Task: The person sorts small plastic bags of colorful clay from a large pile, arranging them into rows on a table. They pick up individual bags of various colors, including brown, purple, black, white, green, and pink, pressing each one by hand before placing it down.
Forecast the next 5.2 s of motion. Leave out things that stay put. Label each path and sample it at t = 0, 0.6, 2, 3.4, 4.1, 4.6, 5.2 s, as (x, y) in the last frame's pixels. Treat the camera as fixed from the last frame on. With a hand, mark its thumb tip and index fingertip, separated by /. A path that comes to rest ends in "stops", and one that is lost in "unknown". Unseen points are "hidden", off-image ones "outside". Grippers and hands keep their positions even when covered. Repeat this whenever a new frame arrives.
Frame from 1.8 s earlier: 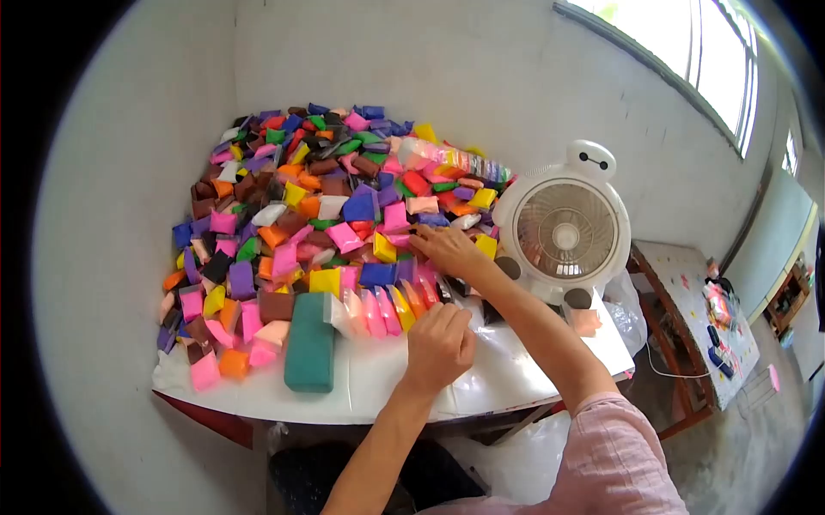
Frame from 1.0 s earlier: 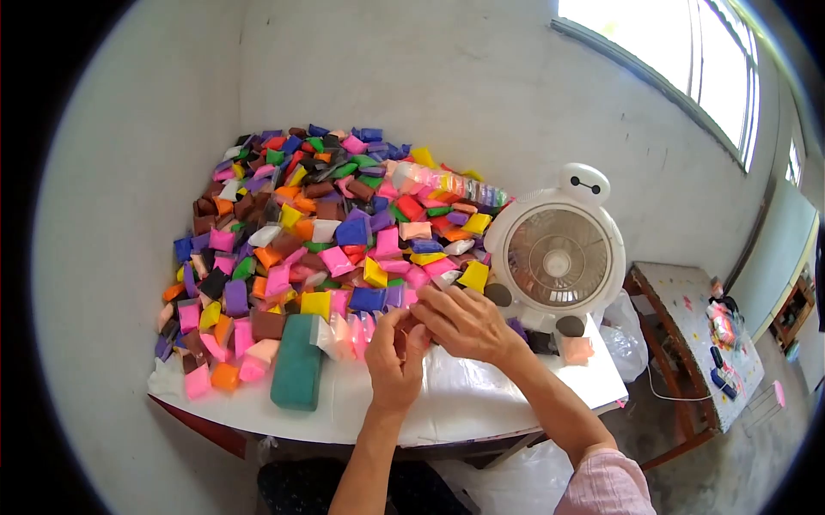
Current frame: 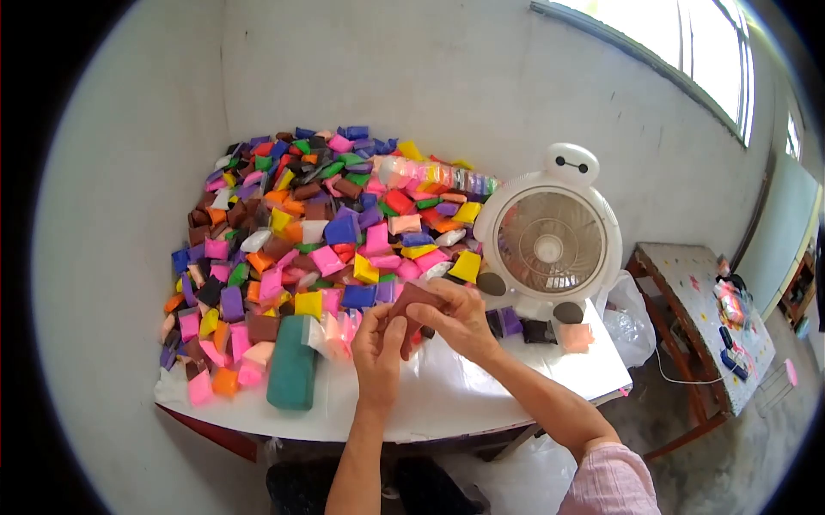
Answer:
brown clay bag: (414, 312) (428, 305) (390, 292) (437, 307) (442, 311) (439, 318) (437, 310)
left hand: (396, 317)/(402, 310) (405, 324)/(410, 314) (388, 325)/(386, 319) (384, 321)/(387, 311) (420, 341)/(425, 332) (432, 355)/(438, 346) (439, 356)/(445, 346)
right hand: (413, 307)/(414, 303) (429, 284)/(421, 292) (419, 312)/(431, 318) (446, 324)/(449, 308) (441, 333)/(430, 302) (453, 313)/(445, 296) (450, 307)/(436, 294)

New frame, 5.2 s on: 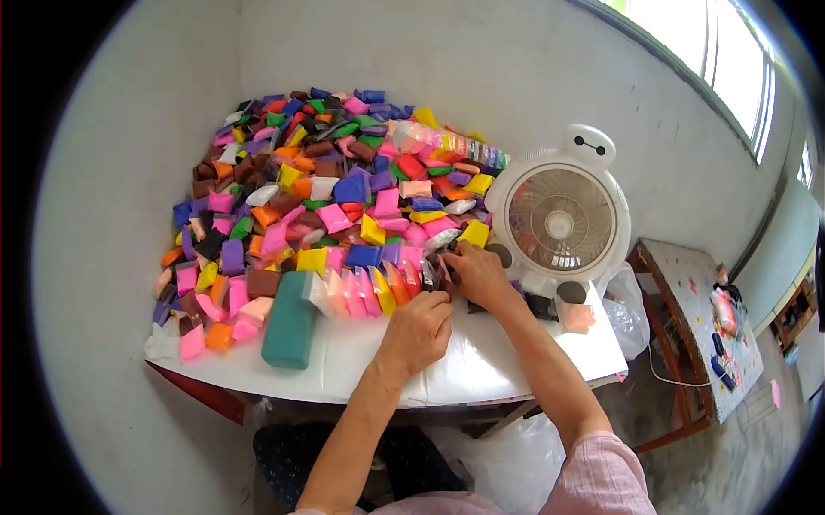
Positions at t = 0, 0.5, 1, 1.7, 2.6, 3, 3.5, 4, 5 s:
purple clay bag: (382, 180) (382, 180) (382, 180) (435, 258) (445, 287) (438, 275) (441, 275) stops
left hand: (444, 320)/(450, 311) (452, 334)/(454, 329) (453, 333)/(458, 323) (406, 270)/(404, 256) (438, 291)/(439, 283) (436, 285)/(435, 276) (436, 287)/(436, 280) (441, 290)/(441, 286) (441, 293)/(444, 287)
right hand: (456, 274)/(443, 259) (427, 244)/(426, 232) (394, 174)/(402, 178) (448, 234)/(449, 243) (438, 274)/(443, 275) (433, 281)/(435, 269) (433, 280)/(440, 275) stops

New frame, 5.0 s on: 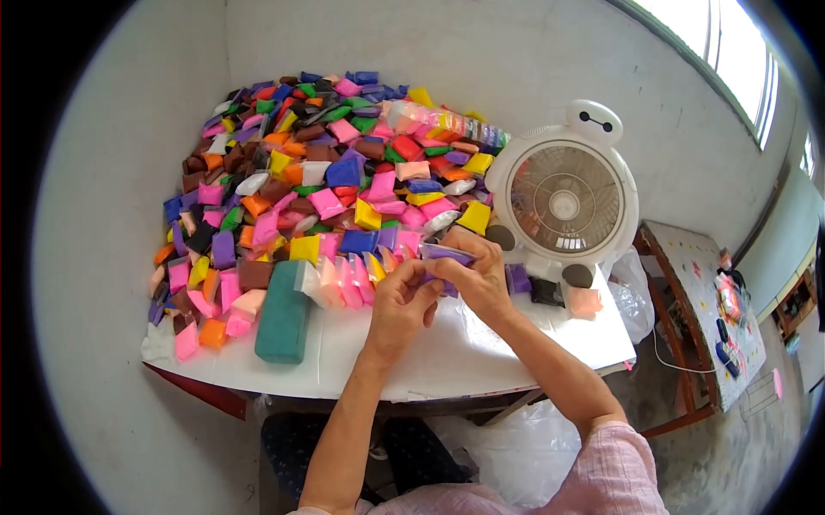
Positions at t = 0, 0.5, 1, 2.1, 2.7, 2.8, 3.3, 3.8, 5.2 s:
purple clay bag: (445, 264) (439, 259) (433, 258) (413, 275) (410, 282) (412, 279) (412, 275) (415, 280) (424, 269)
left hand: (440, 280)/(443, 273) (431, 275)/(436, 270) (424, 268)/(432, 267) (409, 274)/(403, 268) (405, 277)/(402, 272) (408, 274)/(406, 271) (402, 270)/(403, 267) (406, 275)/(407, 274) (413, 279)/(409, 262)
right hand: (434, 265)/(443, 264) (427, 261)/(433, 263) (433, 255)/(442, 260) (417, 279)/(422, 274) (414, 284)/(416, 281) (419, 281)/(421, 278) (411, 284)/(419, 274) (415, 286)/(422, 283) (427, 268)/(435, 268)

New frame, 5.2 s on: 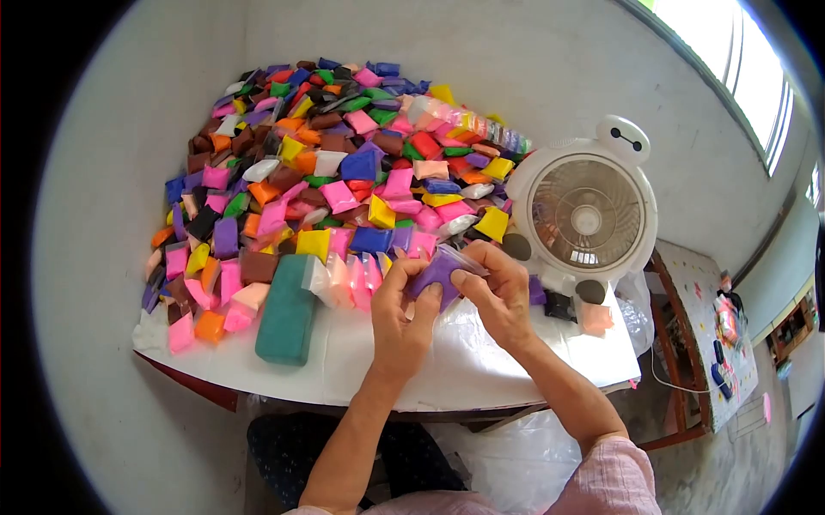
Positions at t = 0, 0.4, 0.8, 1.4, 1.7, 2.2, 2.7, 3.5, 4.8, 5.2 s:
purple clay bag: (441, 274) (455, 269) (466, 264) (466, 262) (442, 247) (448, 246) (483, 251) (484, 258) (468, 269) (468, 269)
left hand: (436, 288)/(433, 269) (444, 281)/(445, 271) (439, 282)/(444, 284) (438, 287)/(438, 279) (420, 276)/(419, 271) (423, 283)/(423, 276) (437, 284)/(443, 266) (432, 285)/(438, 270) (465, 323)/(471, 313) (448, 305)/(453, 296)
right hand: (452, 277)/(459, 277) (463, 263)/(464, 268) (470, 250)/(462, 259) (475, 245)/(470, 268) (454, 278)/(477, 274) (461, 277)/(476, 282) (486, 241)/(479, 249) (479, 266)/(494, 259) (493, 247)/(491, 219) (443, 203)/(451, 190)

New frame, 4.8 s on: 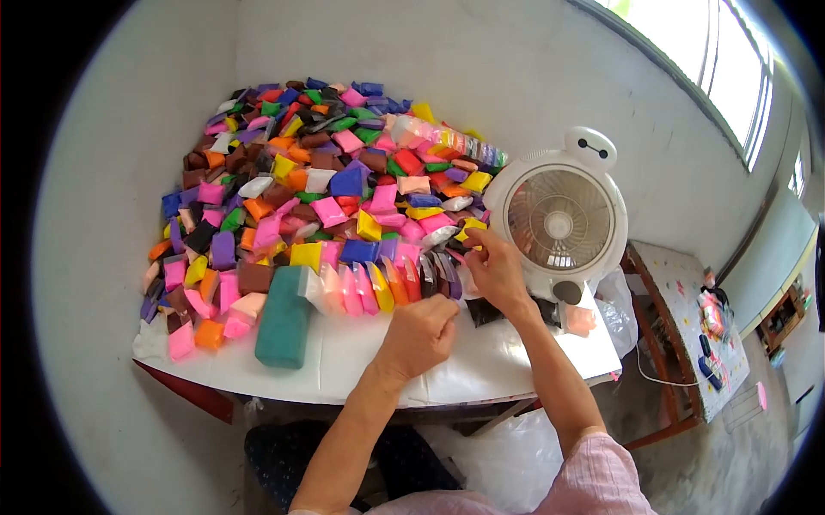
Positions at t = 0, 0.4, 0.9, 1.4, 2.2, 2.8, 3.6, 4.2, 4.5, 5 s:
blue clay bag: (424, 200) (424, 200) (421, 186) (397, 253) (420, 280) (425, 290) (417, 261) (422, 265) (430, 272) (434, 277)
left hand: (448, 322)/(453, 313) (432, 305)/(436, 297) (414, 290)/(417, 279) (390, 266)/(397, 256) (416, 279)/(419, 271) (415, 280)/(418, 286) (405, 272)/(412, 275) (408, 275)/(414, 272) (415, 277)/(422, 279) (424, 280)/(428, 277)
right hand: (471, 254)/(469, 228) (425, 215)/(432, 203) (419, 190)/(427, 181) (412, 290)/(404, 264) (423, 286)/(441, 287) (428, 287)/(445, 290) (420, 287)/(434, 297) (425, 286)/(442, 297) (434, 276)/(430, 291) (436, 273)/(432, 261)

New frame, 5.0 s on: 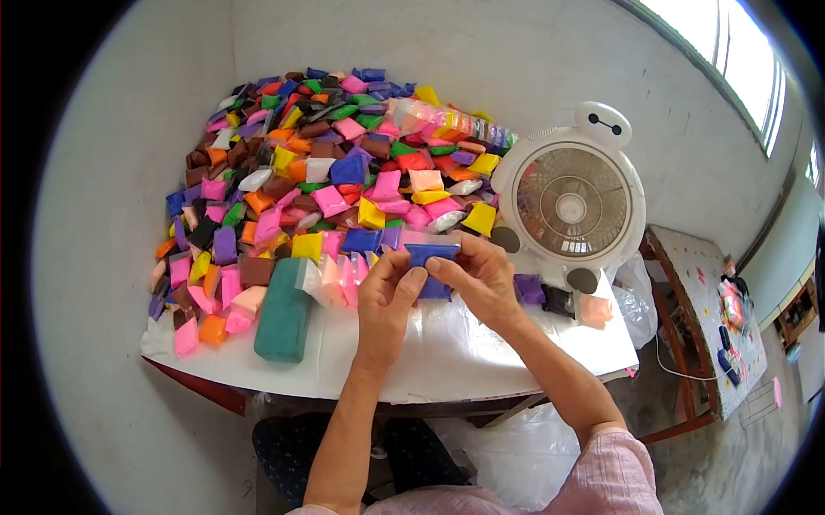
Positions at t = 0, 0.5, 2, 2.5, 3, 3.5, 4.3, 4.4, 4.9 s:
blue clay bag: (431, 267) (421, 267) (421, 243) (412, 241) (423, 235) (475, 222) (468, 262) stops
left hand: (419, 270)/(423, 266) (410, 268)/(410, 260) (409, 278)/(404, 277) (405, 276)/(402, 273) (416, 281)/(409, 263) (419, 280)/(420, 256) (413, 281)/(418, 269) stops
right hand: (431, 262)/(427, 249) (419, 273)/(421, 262) (453, 238)/(463, 222) (437, 266)/(450, 267) (430, 259)/(446, 254) (475, 236)/(473, 214) (483, 272)/(473, 252) (483, 272)/(473, 253) (488, 262)/(469, 243)

